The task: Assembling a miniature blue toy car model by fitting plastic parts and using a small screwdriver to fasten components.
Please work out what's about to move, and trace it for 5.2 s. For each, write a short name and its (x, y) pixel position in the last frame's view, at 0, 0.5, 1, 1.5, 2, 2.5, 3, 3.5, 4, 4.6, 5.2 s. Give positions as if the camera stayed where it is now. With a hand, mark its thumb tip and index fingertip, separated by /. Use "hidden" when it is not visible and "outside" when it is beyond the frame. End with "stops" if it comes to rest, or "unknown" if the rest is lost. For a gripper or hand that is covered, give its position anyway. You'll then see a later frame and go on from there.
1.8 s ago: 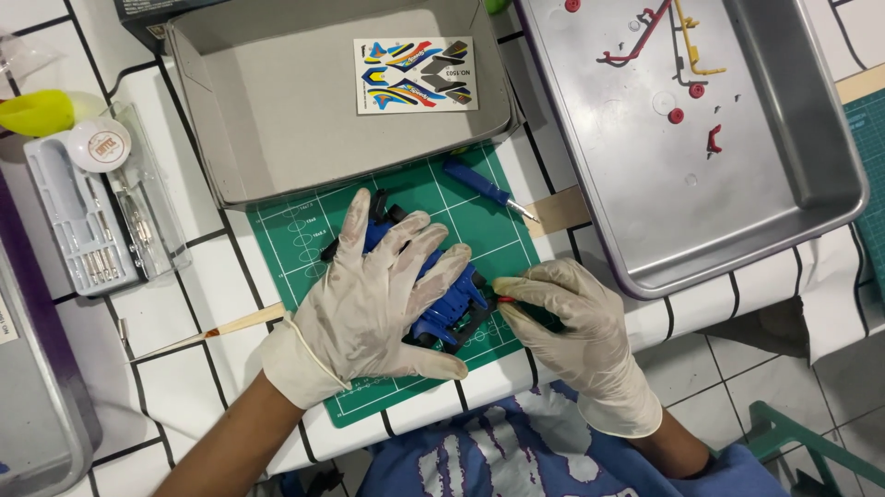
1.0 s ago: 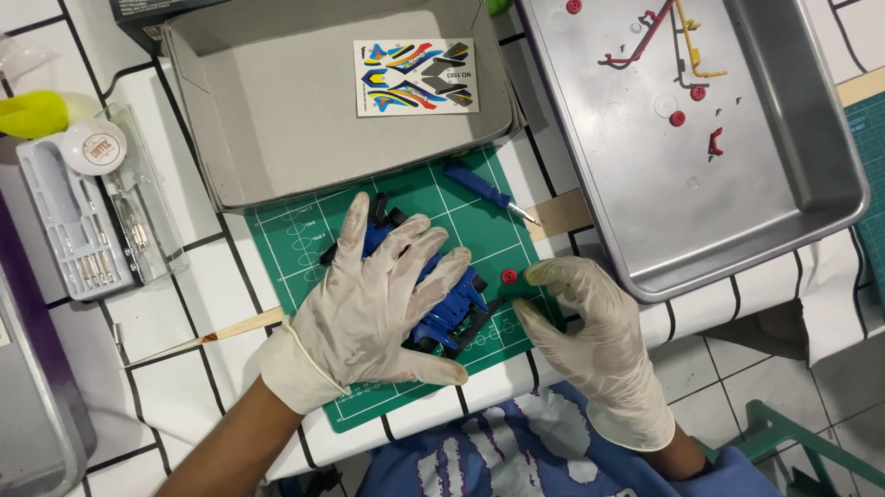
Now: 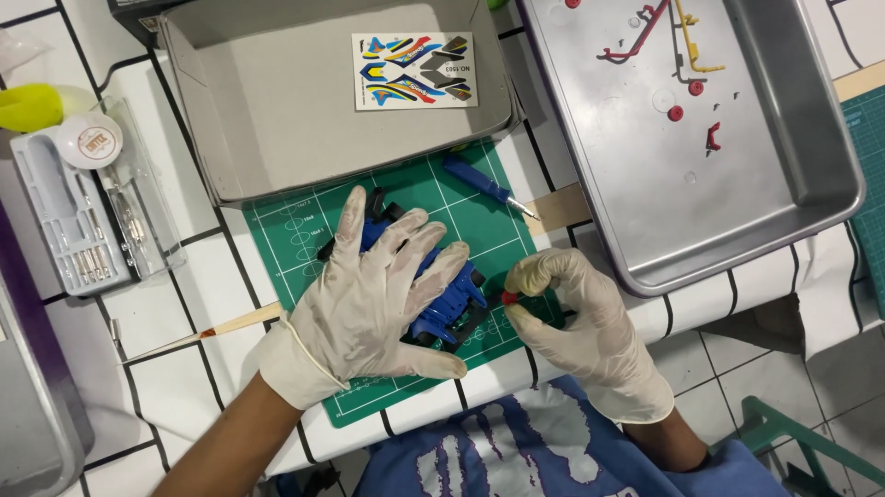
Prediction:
left hand: (468, 382)/(465, 244) (467, 381)/(467, 245) (466, 383)/(466, 246) (467, 380)/(467, 246) (468, 384)/(465, 245) (466, 386)/(466, 245) (462, 393)/(466, 250) (456, 408)/(470, 292) (456, 405)/(462, 278) (458, 383)/(464, 253) (462, 387)/(464, 246)
right hand: (512, 307)/(529, 291) (508, 302)/(522, 294) (508, 310)/(531, 302) (502, 301)/(519, 302) (508, 297)/(520, 311) (544, 301)/(535, 311) (623, 329)/(627, 276) (754, 97)/(739, 69) (733, 117)/(733, 97) (526, 293)/(555, 291) (512, 301)/(539, 282)

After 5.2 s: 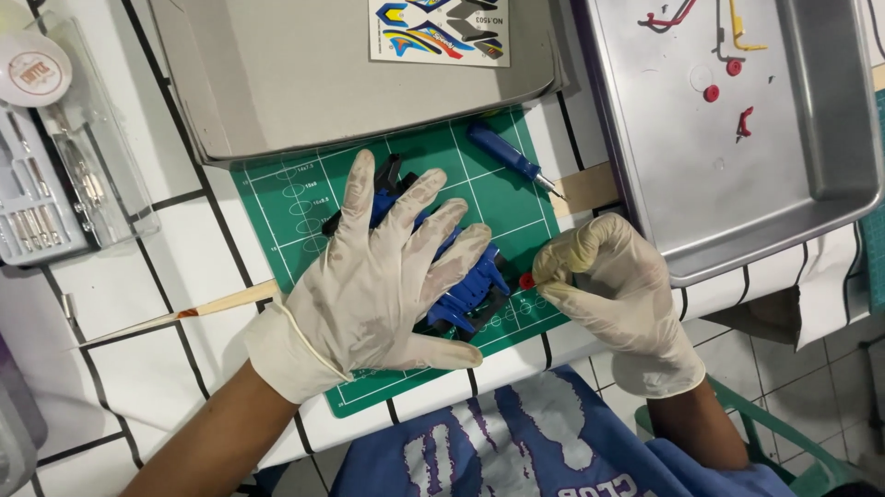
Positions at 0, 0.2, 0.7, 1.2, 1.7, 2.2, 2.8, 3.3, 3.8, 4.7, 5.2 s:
right hand: (544, 289)/(577, 269) (540, 288)/(570, 269) (532, 289)/(557, 275) (530, 289)/(554, 277) (523, 296)/(546, 298) (533, 287)/(555, 296) (530, 289)/(555, 303) (525, 285)/(549, 301) (530, 283)/(547, 308) (534, 280)/(543, 305) (534, 281)/(536, 302)

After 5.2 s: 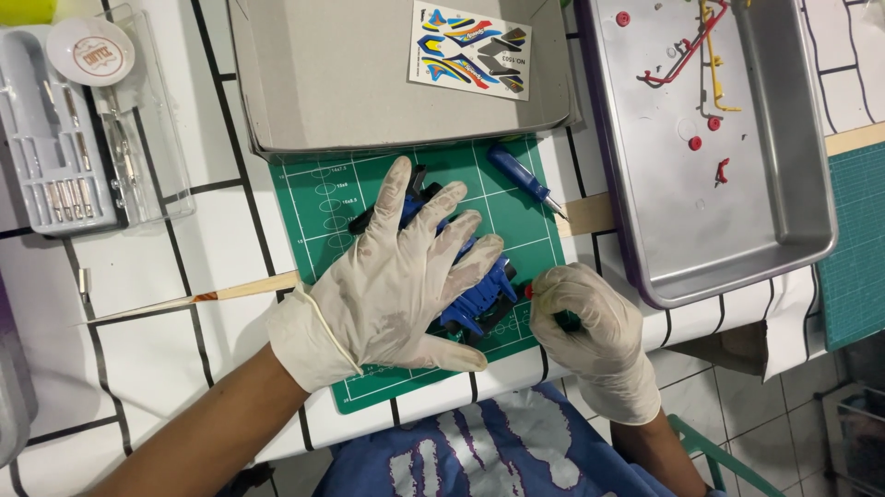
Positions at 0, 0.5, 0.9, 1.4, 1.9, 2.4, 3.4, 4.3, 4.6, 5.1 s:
tiny metal screw: (535, 294) (538, 293) (544, 297) (552, 301) (561, 306) hidden hidden hidden hidden hidden

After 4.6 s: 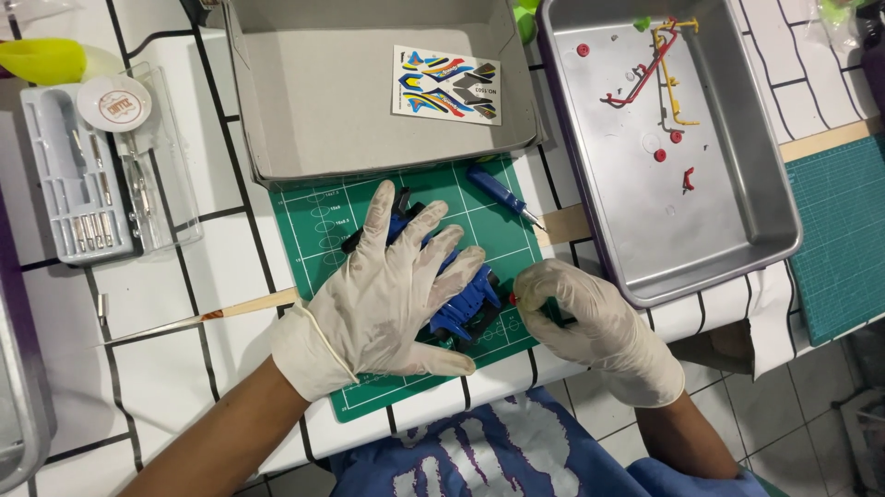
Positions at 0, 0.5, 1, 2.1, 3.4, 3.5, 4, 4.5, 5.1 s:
blue-handled screwdriver: (505, 195) (505, 195) (505, 195) (505, 195) (505, 195) (505, 200) (552, 221) (549, 235) (537, 242)
left hand: (472, 382)/(488, 248) (471, 382)/(488, 248) (471, 381)/(488, 248) (470, 384)/(486, 250) (468, 382)/(483, 252) (468, 376)/(480, 255) (452, 365)/(477, 259) (508, 391)/(500, 278) (532, 362)/(503, 290)
right hand: (528, 299)/(531, 311) (523, 300)/(524, 303) (531, 299)/(531, 306) (527, 302)/(525, 307) (524, 220)/(519, 189) (501, 219)/(511, 174) (551, 243)/(542, 204) (569, 229)/(539, 229) (555, 232)/(527, 244)

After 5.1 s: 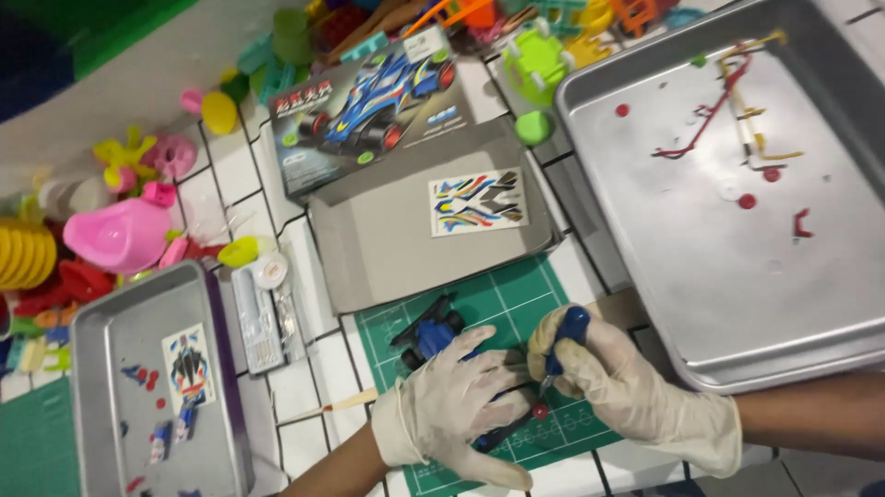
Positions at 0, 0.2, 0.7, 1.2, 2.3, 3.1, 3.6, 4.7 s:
blue-handled screwdriver: (560, 349) (557, 355) (548, 357) (546, 363) (551, 379) (561, 394) (555, 392) (539, 323)
left hand: (530, 490)/(523, 403) (511, 482)/(514, 396) (505, 480)/(512, 395) (515, 473)/(510, 398) (505, 479)/(516, 398) (501, 479)/(513, 396) (495, 482)/(506, 394) outside/(484, 391)
right hand: (560, 348)/(545, 355) (553, 352)/(539, 357) (544, 351)/(530, 363) (539, 362)/(523, 369) (527, 399)/(520, 385) (539, 422)/(526, 355) (539, 389)/(528, 366) (535, 405)/(518, 390)

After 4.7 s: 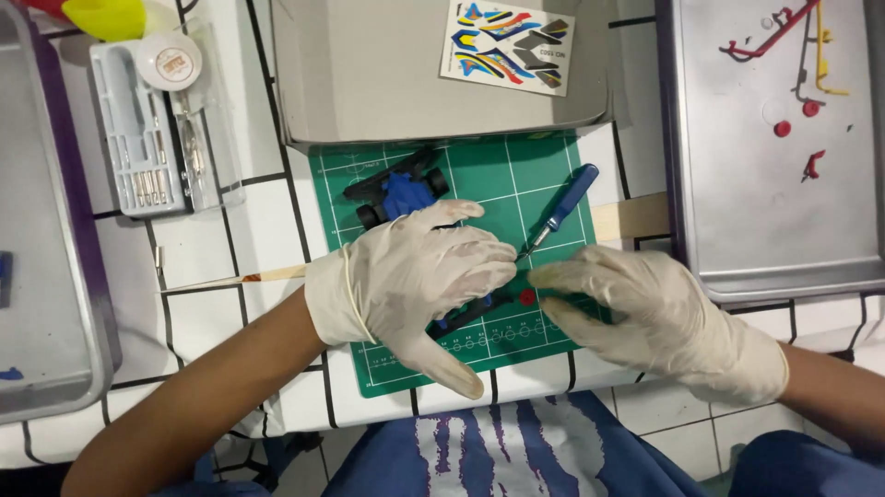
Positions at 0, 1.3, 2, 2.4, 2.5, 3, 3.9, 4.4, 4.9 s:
small red plastic roller: (527, 297) (503, 304) stops
left hand: (478, 404)/(503, 271) (471, 399)/(488, 276) (472, 402)/(480, 278) (467, 405)/(483, 279) (466, 405)/(484, 278) (466, 410)/(452, 293) (467, 408)/(454, 293) stops
right hand: (550, 295)/(542, 276) (505, 306)/(499, 294) (523, 309)/(530, 276) (505, 338)/(493, 321) (504, 336)/(487, 321) (525, 312)/(529, 302) (513, 297)/(514, 291) (511, 301)/(506, 290) (511, 305)/(507, 296)

